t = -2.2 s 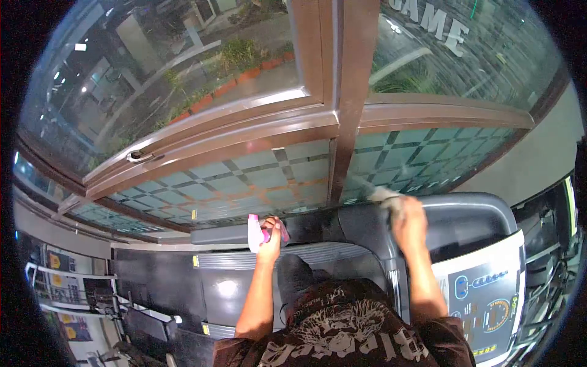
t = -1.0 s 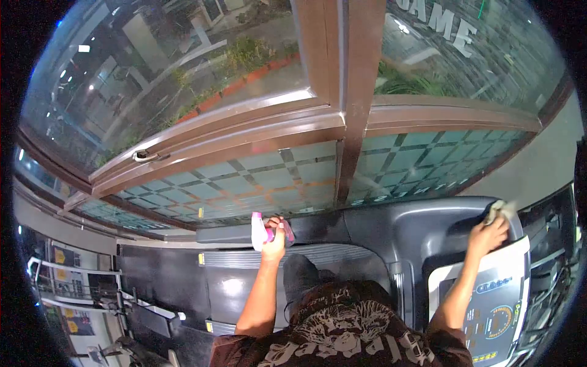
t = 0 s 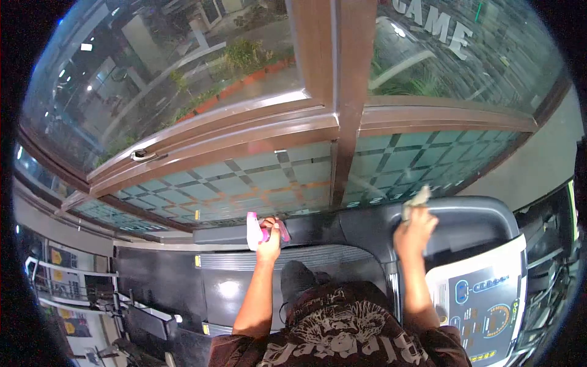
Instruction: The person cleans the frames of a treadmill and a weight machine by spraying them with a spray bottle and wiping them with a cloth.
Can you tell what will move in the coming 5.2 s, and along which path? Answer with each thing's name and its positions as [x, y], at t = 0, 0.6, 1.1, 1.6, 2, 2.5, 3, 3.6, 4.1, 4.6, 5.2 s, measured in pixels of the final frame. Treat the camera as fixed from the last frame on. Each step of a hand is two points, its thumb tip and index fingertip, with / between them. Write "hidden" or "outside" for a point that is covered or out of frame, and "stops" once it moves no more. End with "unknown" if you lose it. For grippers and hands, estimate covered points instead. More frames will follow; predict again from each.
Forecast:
beige cleaning cloth: [416, 202] [464, 197] [396, 209] [377, 209] [408, 187] [323, 217] [389, 197] [298, 226] [465, 188] [417, 203] [493, 178]
left hand: [277, 225]/[270, 226] [277, 224]/[268, 222] [277, 225]/[269, 221] [277, 226]/[264, 217] [276, 227]/[267, 226] [276, 227]/[269, 227] [275, 226]/[265, 223] [274, 225]/[265, 222] [275, 226]/[266, 224] [274, 225]/[257, 213] [274, 228]/[267, 227]
right hand: [410, 225]/[414, 205] [455, 209]/[464, 194] [408, 220]/[403, 207] [375, 235]/[376, 224] [417, 202]/[417, 192] [321, 239]/[320, 234] [386, 205]/[387, 195] [302, 246]/[300, 237] [465, 201]/[474, 192] [409, 216]/[413, 196] [485, 194]/[491, 183]

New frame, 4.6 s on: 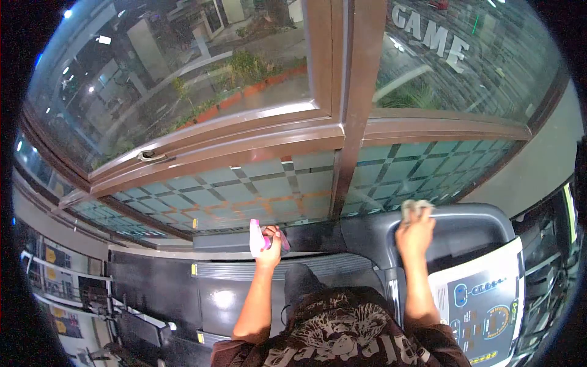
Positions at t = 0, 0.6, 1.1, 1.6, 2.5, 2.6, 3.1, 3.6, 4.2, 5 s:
pink and white spray bottle: [263, 239] [264, 243] [263, 241] [264, 242] [263, 242] [263, 241] [262, 240] [263, 243] [258, 242] [219, 239]
beige cleaning cloth: [415, 210] [488, 184] [380, 211] [491, 198] [481, 212] [463, 217] [392, 248] [387, 220] [392, 200] [385, 218]
left hand: [277, 232]/[261, 220] [277, 234]/[270, 234] [277, 232]/[270, 231] [277, 234]/[272, 235] [276, 234]/[269, 231] [276, 234]/[266, 228] [276, 234]/[269, 233] [276, 235]/[272, 239] [272, 237]/[266, 239] [232, 241]/[226, 229]
right hand: [408, 223]/[411, 203] [480, 200]/[486, 189] [377, 226]/[378, 215] [487, 205]/[497, 193] [466, 223]/[479, 211] [449, 226]/[461, 217] [393, 268]/[389, 254] [384, 234]/[385, 215] [387, 219]/[391, 206] [374, 232]/[383, 215]

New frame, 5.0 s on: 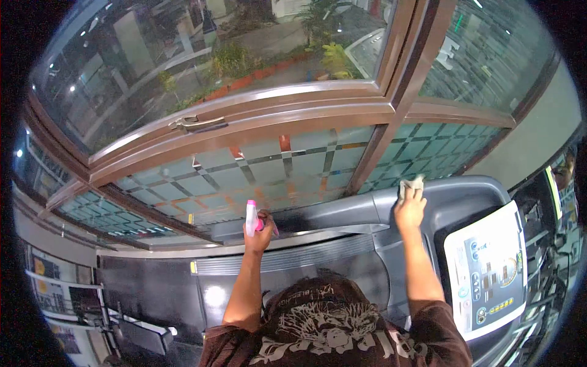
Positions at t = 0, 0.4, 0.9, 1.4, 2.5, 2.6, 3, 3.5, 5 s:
pink and white spray bottle: [255, 219] [253, 221] [248, 218] [248, 220] [247, 218] [248, 218] [249, 219] [250, 218] [244, 213]
beige cleaning cloth: [411, 187] [324, 213] [376, 197] [390, 176] [374, 214] [335, 224] [370, 183] [304, 212] [368, 181]
left hand: [270, 220]/[263, 208] [269, 220]/[267, 220] [261, 219]/[256, 215] [260, 221]/[257, 215] [261, 217]/[258, 216] [261, 218]/[255, 209] [261, 217]/[257, 217] [262, 217]/[258, 215] [258, 212]/[257, 211]
right hand: [403, 201]/[409, 185] [327, 231]/[324, 217] [363, 209]/[371, 194] [386, 191]/[390, 183] [362, 226]/[368, 213] [326, 240]/[324, 225] [374, 197]/[377, 186] [304, 230]/[301, 220] [379, 191]/[376, 181]

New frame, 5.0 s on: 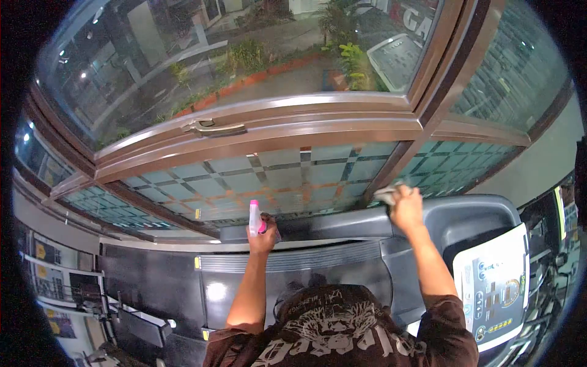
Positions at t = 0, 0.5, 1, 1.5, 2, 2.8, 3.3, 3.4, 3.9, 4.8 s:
pink and white spray bottle: [258, 220] [247, 222] [216, 227] [210, 227] [210, 226] [186, 257] [183, 272] [181, 276] [178, 276] [177, 279]
beige cleaning cloth: [386, 195] [294, 214] [344, 205] [271, 224] [300, 219] [250, 212] [240, 230] [242, 227] [217, 233] [226, 238]
left hand: [272, 220]/[270, 219] [261, 225]/[257, 221] [230, 227]/[225, 225] [222, 226]/[219, 227] [221, 227]/[215, 226] [197, 256]/[196, 259] [195, 272]/[192, 274] [191, 276]/[189, 278] [188, 275]/[187, 278] [185, 278]/[184, 281]
right hand: [396, 206]/[394, 196] [301, 218]/[304, 216] [341, 209]/[350, 207] [271, 226]/[282, 224] [267, 223]/[277, 222] [227, 227]/[237, 227] [251, 243]/[244, 234] [251, 237]/[245, 229] [229, 249]/[229, 248] [242, 246]/[236, 246]

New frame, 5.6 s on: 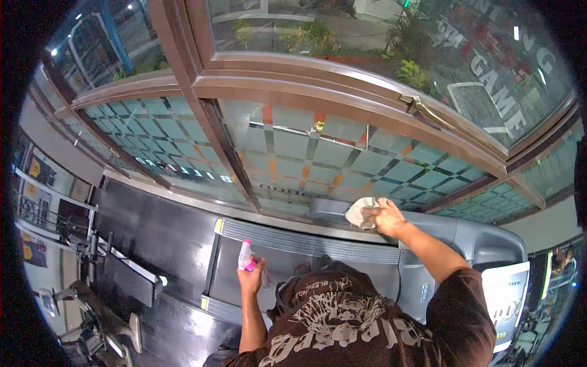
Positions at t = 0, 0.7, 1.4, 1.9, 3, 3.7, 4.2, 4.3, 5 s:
pink and white spray bottle: [248, 259] [257, 257] [266, 253] [291, 243] [352, 264] [363, 291] [382, 279] [385, 278] [401, 271]
beige cleaning cloth: [362, 213] [377, 213] [389, 215] [351, 210] [411, 248] [410, 246] [395, 247] [404, 250] [402, 249]
left hand: [264, 260]/[259, 262] [272, 259]/[267, 263] [281, 256]/[277, 259] [306, 248]/[301, 250] [364, 268]/[361, 269] [374, 292]/[369, 293] [391, 281]/[387, 283] [393, 281]/[389, 283] [409, 275]/[405, 276]
right hand: [375, 224]/[368, 222] [388, 226]/[379, 222] [397, 233]/[392, 228] [356, 230]/[349, 222] [418, 243]/[413, 239] [419, 241]/[413, 237] [402, 244]/[396, 241] [411, 246]/[404, 244] [409, 245]/[403, 243]

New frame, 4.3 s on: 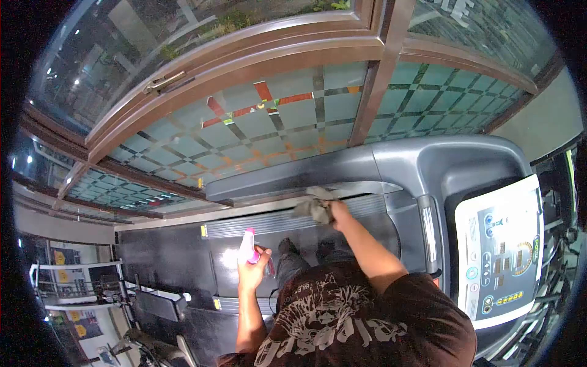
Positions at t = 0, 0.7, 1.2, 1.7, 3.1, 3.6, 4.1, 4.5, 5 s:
pink and white spray bottle: [251, 250] [260, 240] [245, 259] [242, 256] [248, 244] [243, 258] [250, 255] [252, 251] [250, 250]
beige cleaning cloth: [317, 206] [320, 204] [343, 193] [368, 196] [352, 205] [339, 197] [365, 192] [338, 201] [361, 195]
left hand: [269, 251]/[262, 254] [279, 243]/[272, 245] [263, 258]/[256, 261] [261, 256]/[254, 258] [267, 248]/[260, 249] [261, 260]/[253, 261] [268, 257]/[263, 258] [270, 255]/[264, 257] [268, 252]/[260, 253]
right hand: [323, 199]/[317, 199] [328, 198]/[322, 197] [349, 182]/[347, 181] [371, 185]/[366, 185] [358, 196]/[353, 195] [343, 189]/[341, 188] [375, 177]/[368, 177] [343, 192]/[339, 194] [368, 186]/[363, 181]

